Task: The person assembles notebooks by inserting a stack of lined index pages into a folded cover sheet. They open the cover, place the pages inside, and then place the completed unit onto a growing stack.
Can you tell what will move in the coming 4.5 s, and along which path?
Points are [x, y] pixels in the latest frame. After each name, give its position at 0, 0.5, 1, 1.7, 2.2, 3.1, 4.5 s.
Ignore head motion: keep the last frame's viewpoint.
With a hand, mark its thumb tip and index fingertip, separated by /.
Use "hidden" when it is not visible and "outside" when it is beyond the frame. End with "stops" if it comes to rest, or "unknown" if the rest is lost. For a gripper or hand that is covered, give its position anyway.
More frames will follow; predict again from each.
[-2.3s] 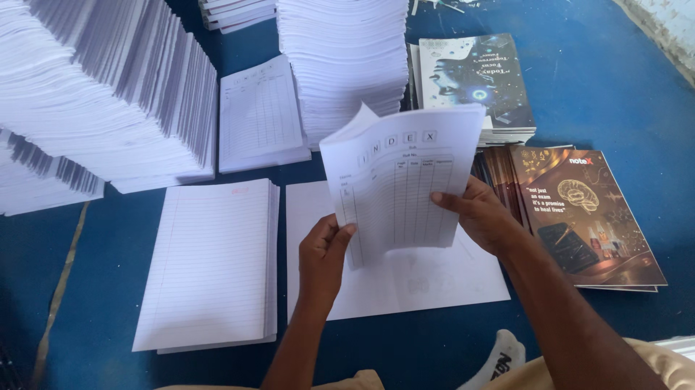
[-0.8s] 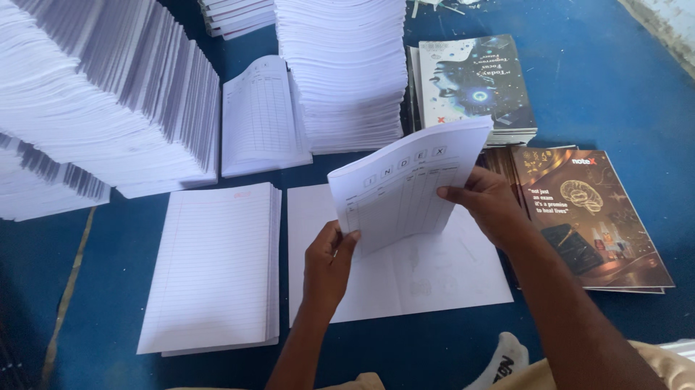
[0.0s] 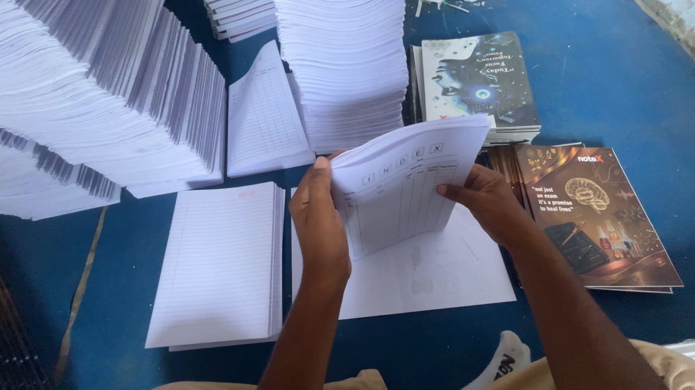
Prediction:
notebook block with index page: [404, 184] [404, 183] [393, 191] [387, 232] [387, 232] [385, 232] [384, 237]
left hand: [320, 166]/[352, 159] [340, 199]/[349, 182] [347, 225]/[351, 229] [343, 234]/[349, 244] [343, 234]/[348, 242] [341, 232]/[345, 239] [337, 236]/[342, 243]
right hand: [442, 189]/[437, 183] [442, 187]/[435, 181] [435, 185]/[428, 175] [411, 230]/[428, 204] [412, 241]/[432, 204] [409, 240]/[430, 204] [416, 232]/[416, 226]

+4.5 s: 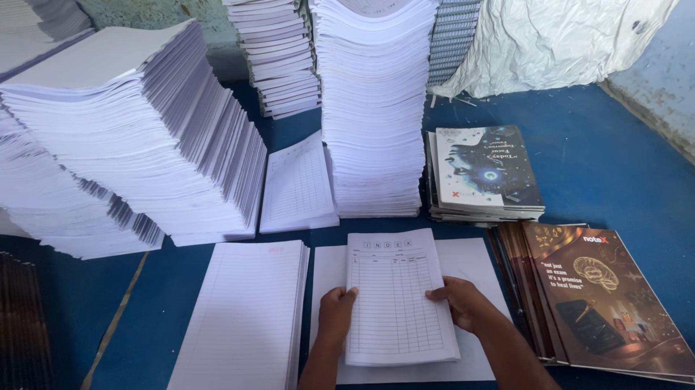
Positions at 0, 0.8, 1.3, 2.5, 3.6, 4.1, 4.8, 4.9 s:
notebook block with index page: [397, 295] [383, 287] [388, 290] [396, 309] [383, 287] [387, 296] [398, 268] [398, 251]
left hand: [354, 291]/[357, 298] [346, 304]/[346, 307] [350, 305]/[343, 299] [343, 299]/[342, 294] [355, 300]/[346, 294] [354, 303]/[342, 290] [322, 283]/[348, 286] [325, 284]/[345, 290]
right hand: [428, 291]/[428, 286] [414, 295]/[414, 288] [426, 289]/[428, 278] [450, 288]/[445, 284] [428, 305]/[430, 290] [445, 314]/[443, 314] [458, 295]/[450, 288] [464, 283]/[455, 276]

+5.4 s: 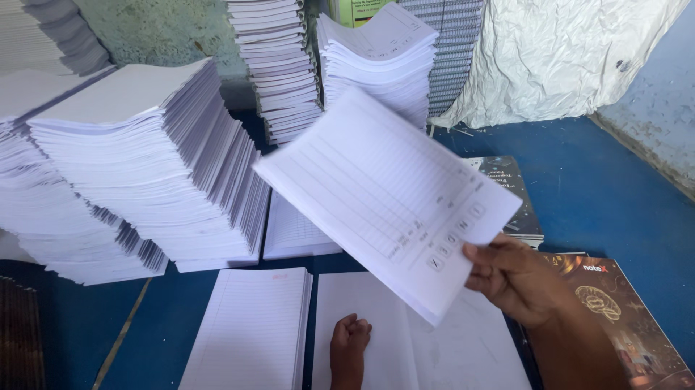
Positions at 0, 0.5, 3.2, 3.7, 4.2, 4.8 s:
notebook block with index page: [386, 200] [380, 53] [380, 38] stops
right hand: [469, 245]/[456, 240] [439, 113]/[427, 109] [391, 41]/[388, 52] [414, 58]/[402, 67] [421, 188]/[413, 196] [416, 297]/[410, 306]

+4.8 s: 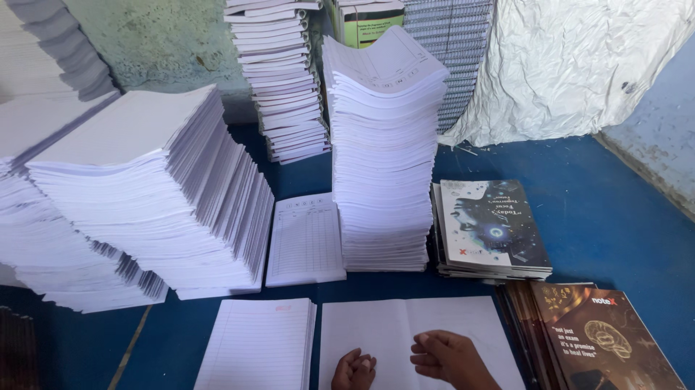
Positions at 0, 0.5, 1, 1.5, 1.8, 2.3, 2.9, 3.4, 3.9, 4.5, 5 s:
folded white index sheet: [413, 355] [413, 355] [413, 355] [413, 355] [413, 355] [413, 355] [419, 363] [423, 361] stops
left hand: [364, 360]/[358, 352] [364, 358]/[357, 353] [367, 358]/[362, 350] [387, 347]/[381, 336] [408, 326]/[394, 296] [406, 319]/[393, 297] [401, 310]/[397, 295] [381, 307]/[379, 304] [383, 307]/[380, 304] [377, 312]/[374, 310] [350, 318]/[342, 298]
right hand: [426, 334]/[419, 342] [400, 377]/[403, 365] outside/[408, 361] outside/[403, 360] stops

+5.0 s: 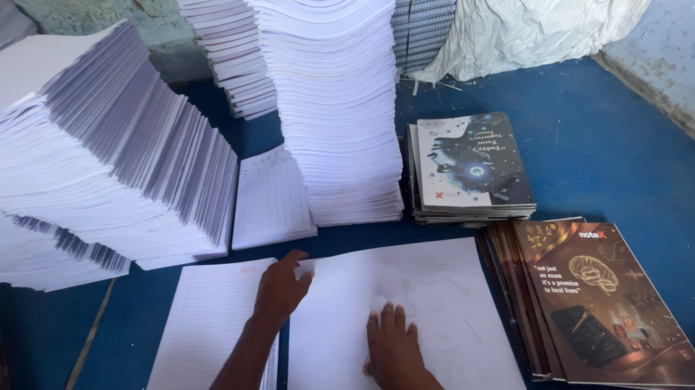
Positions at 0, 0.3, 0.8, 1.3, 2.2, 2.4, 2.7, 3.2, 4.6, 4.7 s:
folded white index sheet: [392, 319] [395, 319] [396, 323] [396, 323] [383, 324] stops
left hand: [310, 276]/[303, 256] [306, 285]/[283, 265] [316, 337]/[305, 312] [307, 354]/[299, 318] [319, 347]/[289, 315] [316, 347]/[287, 316] [318, 346]/[286, 313] [320, 336]/[290, 324] [319, 331]/[287, 316] [319, 333]/[288, 316]
right hand: [368, 371]/[374, 314] [367, 369]/[373, 312] [368, 369]/[374, 311] [367, 360]/[377, 315] [368, 333]/[384, 303] [363, 312]/[381, 293] [299, 293]/[310, 296] [251, 306]/[265, 312] [224, 316]/[250, 296] [233, 318]/[256, 293]

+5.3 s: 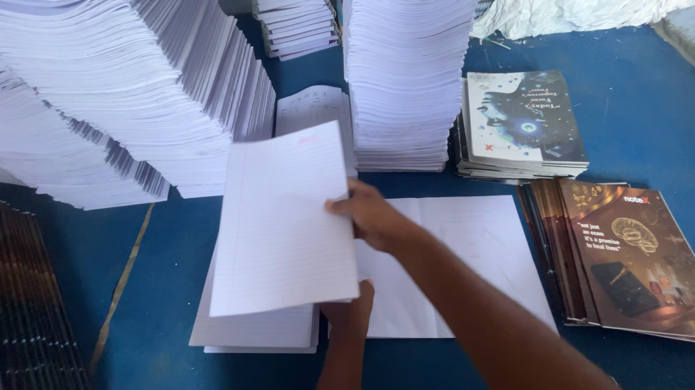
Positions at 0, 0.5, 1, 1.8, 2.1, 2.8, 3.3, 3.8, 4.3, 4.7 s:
folded white index sheet: [428, 266] [428, 271] [429, 263] [423, 265] [421, 265] [417, 260] [440, 253] [457, 256] [474, 261] [478, 262]
bundle of lined pages: [286, 221] [419, 209] [494, 250] [483, 258] [480, 258] [471, 263] [477, 263] [495, 265] [476, 264] [479, 263]
left hand: [364, 280]/[334, 254] [367, 278]/[342, 258] [350, 279]/[336, 251] [350, 279]/[334, 251] [349, 278]/[334, 250] [374, 249]/[363, 224] [438, 247]/[388, 202] [401, 261]/[399, 249] [434, 294]/[429, 273] [437, 296]/[433, 272]
right hand: [326, 202]/[322, 188] [460, 197]/[451, 179] [532, 235]/[527, 214] [516, 243]/[514, 222] [515, 241]/[514, 221] [502, 250]/[519, 235] [504, 249]/[513, 241] [502, 250]/[507, 251] [524, 217]/[509, 235] [495, 236]/[519, 243]

